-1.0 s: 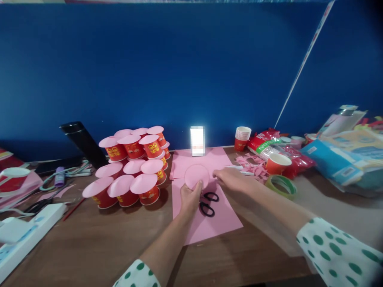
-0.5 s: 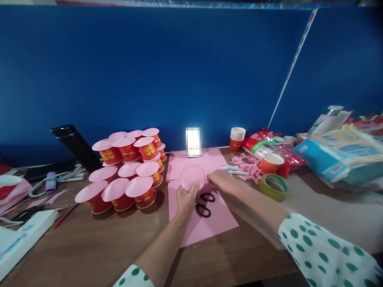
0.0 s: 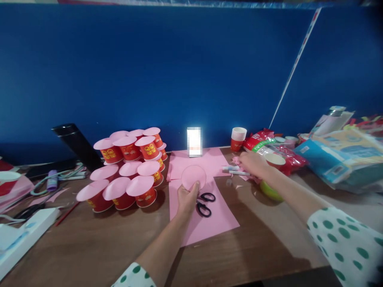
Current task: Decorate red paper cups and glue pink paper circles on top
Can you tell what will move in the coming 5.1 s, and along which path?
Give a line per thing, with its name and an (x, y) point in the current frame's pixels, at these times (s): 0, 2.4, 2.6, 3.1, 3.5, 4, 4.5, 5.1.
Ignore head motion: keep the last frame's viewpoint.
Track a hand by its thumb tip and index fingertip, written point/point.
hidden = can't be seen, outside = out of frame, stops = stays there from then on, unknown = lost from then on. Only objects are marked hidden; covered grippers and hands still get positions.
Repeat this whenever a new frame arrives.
black-handled scissors: (203, 203) (203, 203) (203, 203) (203, 203) (199, 202) (200, 202) (203, 196) (210, 183)
right hand: (236, 165)/(238, 164) (220, 168)/(219, 168) (240, 158)/(239, 160) (204, 197)/(204, 195) (199, 207)/(199, 202) (203, 205)/(200, 202) (206, 197)/(203, 193) (211, 185)/(208, 177)

